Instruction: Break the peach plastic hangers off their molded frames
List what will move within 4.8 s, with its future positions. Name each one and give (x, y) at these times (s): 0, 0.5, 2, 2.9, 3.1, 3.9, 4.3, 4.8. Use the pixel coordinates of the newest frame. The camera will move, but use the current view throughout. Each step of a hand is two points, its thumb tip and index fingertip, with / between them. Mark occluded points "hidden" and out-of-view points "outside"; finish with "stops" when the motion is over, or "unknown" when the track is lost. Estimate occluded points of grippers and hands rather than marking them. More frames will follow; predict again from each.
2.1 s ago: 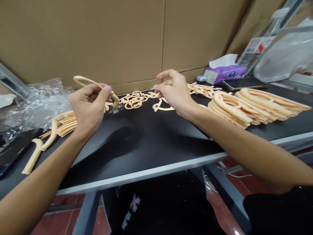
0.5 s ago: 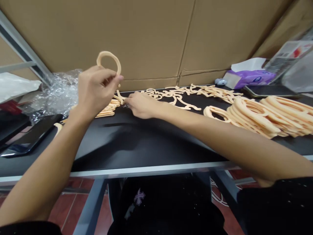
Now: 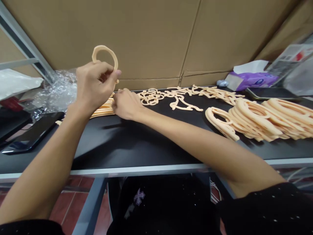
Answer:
peach plastic hanger hook body: (113, 69) (136, 89) (136, 109) (154, 94) (158, 98) (153, 103) stops
peach grooved hanger arm: hidden (155, 99) (155, 109) (182, 91) (173, 91) (173, 93) (170, 99) (170, 100)
left hand: (119, 73)/(111, 78) (139, 93)/(134, 99) (156, 119)/(155, 123) (157, 111)/(155, 109) (158, 112)/(156, 111) (152, 112)/(154, 111) (153, 113)/(151, 117) (152, 114)/(154, 115)
right hand: (118, 102)/(117, 106) (175, 94)/(169, 100) (146, 115)/(146, 111) (170, 87)/(168, 92) (165, 84)/(166, 96) (161, 93)/(166, 101) (160, 97)/(162, 103) (162, 97)/(163, 107)

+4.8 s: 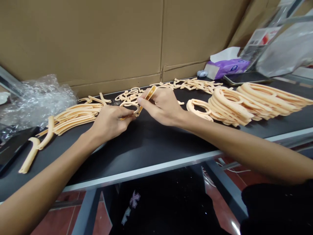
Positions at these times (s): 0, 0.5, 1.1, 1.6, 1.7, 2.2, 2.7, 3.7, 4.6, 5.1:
peach plastic hanger hook body: (132, 107) (133, 108) (124, 94) (118, 86) (110, 81) (67, 61) (64, 62) (100, 78) (119, 79) (116, 86)
peach grooved hanger arm: (147, 99) (147, 97) (151, 90) (141, 102) (136, 96) (103, 75) (99, 77) (125, 98) (139, 96) (135, 102)
left hand: (132, 116)/(136, 117) (132, 116)/(133, 121) (129, 107)/(128, 109) (121, 99)/(122, 92) (117, 93)/(116, 88) (81, 76)/(78, 69) (75, 76)/(73, 68) (106, 91)/(107, 87) (115, 99)/(114, 96) (117, 96)/(115, 97)
right hand: (137, 98)/(141, 108) (138, 95)/(144, 108) (144, 83)/(145, 94) (168, 72)/(163, 78) (166, 81)/(161, 86) (147, 111)/(143, 115) (102, 110)/(99, 109) (157, 81)/(152, 85) (146, 98)/(148, 103) (144, 104)/(148, 109)

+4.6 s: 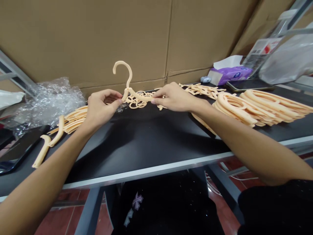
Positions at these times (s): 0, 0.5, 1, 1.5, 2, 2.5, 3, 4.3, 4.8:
peach plastic hanger hook body: (129, 82) (125, 89) (136, 93) (140, 94) (124, 87) (131, 90) (114, 99) (119, 112) (118, 114)
peach grooved hanger arm: (146, 99) (142, 104) (149, 108) (150, 108) (144, 101) (144, 108) (137, 113) (142, 120) (141, 122)
left hand: (124, 101)/(123, 98) (126, 99)/(124, 99) (135, 103)/(131, 105) (139, 107)/(134, 110) (127, 95)/(123, 97) (142, 114)/(144, 113) (143, 116)/(150, 110) (145, 121)/(145, 123) (145, 121)/(145, 124)
right hand: (153, 101)/(154, 106) (150, 106)/(154, 112) (141, 106)/(140, 109) (137, 107)/(143, 112) (149, 107)/(152, 110) (144, 114)/(151, 115) (149, 117)/(149, 121) (169, 96)/(166, 97) (158, 101)/(149, 98)

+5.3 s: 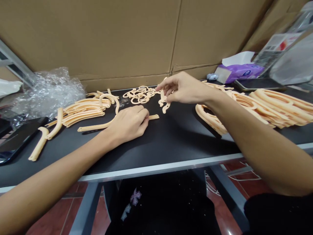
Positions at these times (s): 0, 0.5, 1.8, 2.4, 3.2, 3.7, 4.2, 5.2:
peach plastic hanger hook body: (117, 110) (114, 110) (113, 109) (113, 110) (114, 110) (114, 111) (114, 108) (111, 108)
peach grooved hanger arm: (140, 118) (138, 117) (136, 117) (136, 117) (137, 118) (137, 119) (137, 117) (134, 115)
peach notched hanger end piece: (165, 98) (157, 104) (160, 105) (161, 106) (163, 115) (162, 116) (163, 114) (170, 109)
right hand: (166, 103)/(153, 95) (158, 108)/(150, 100) (157, 110)/(156, 111) (160, 109)/(161, 112) (159, 115)/(161, 120) (161, 115)/(160, 122) (164, 114)/(159, 120) (168, 99)/(164, 99)

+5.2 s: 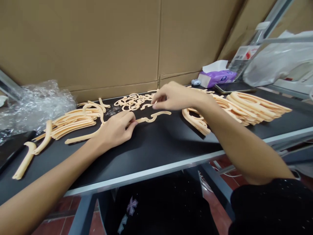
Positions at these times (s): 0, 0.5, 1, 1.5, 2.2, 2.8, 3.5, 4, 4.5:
peach plastic hanger hook body: (102, 118) (106, 121) (109, 124) (110, 125) (106, 126) (113, 129) (118, 79) (110, 74) (138, 84)
peach grooved hanger arm: (126, 123) (129, 125) (130, 125) (131, 127) (129, 123) (130, 120) (139, 97) (141, 84) (161, 96)
peach notched hanger end piece: (159, 115) (165, 117) (168, 121) (169, 122) hidden hidden hidden (183, 71) (202, 86)
peach notched hanger end piece: hidden hidden hidden (145, 78) (130, 111) (88, 86) (100, 91) (100, 92) (124, 103)
left hand: (135, 122)/(133, 125) (136, 125)/(143, 124) (139, 125)/(146, 125) (139, 124)/(146, 125) (127, 105)/(129, 110) (94, 93)/(90, 95) (107, 95)/(106, 100) (109, 94)/(105, 101) (130, 107)/(127, 113)
right hand: (157, 106)/(153, 106) (186, 94)/(184, 93) unknown

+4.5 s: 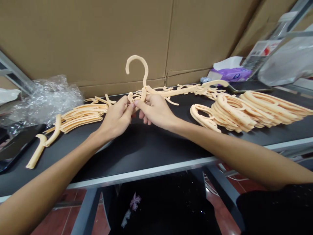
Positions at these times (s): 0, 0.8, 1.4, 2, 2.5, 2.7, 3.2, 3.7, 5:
peach plastic hanger hook body: (145, 80) (166, 70) (163, 71) (162, 70) (162, 70) (163, 68) (161, 63) (153, 62) (152, 72)
peach grooved hanger arm: (169, 93) (179, 75) (176, 67) (173, 60) (179, 66) (182, 72) (179, 77) (169, 77) (166, 83)
peach notched hanger end piece: (214, 83) (199, 65) (196, 50) (191, 36) (207, 43) (208, 59) (206, 73) (197, 46) (182, 81)
peach notched hanger end piece: (130, 99) (127, 110) (129, 114) (131, 116) (129, 114) (129, 113) (123, 109) (112, 102) (100, 87)
left hand: (136, 103)/(133, 109) (132, 111)/(131, 116) (134, 115)/(137, 115) (135, 116)/(136, 117) (133, 114)/(132, 117) (133, 113)/(131, 115) (130, 105)/(129, 109) (122, 102)/(120, 106) (118, 101)/(115, 96)
right hand: (132, 102)/(137, 109) (149, 90)/(147, 92) (142, 90)/(145, 91) (141, 91)/(147, 93) (142, 89)/(145, 90) (145, 87)/(147, 88) (141, 80)/(145, 86) (181, 66)/(181, 62) (170, 79)/(177, 77)

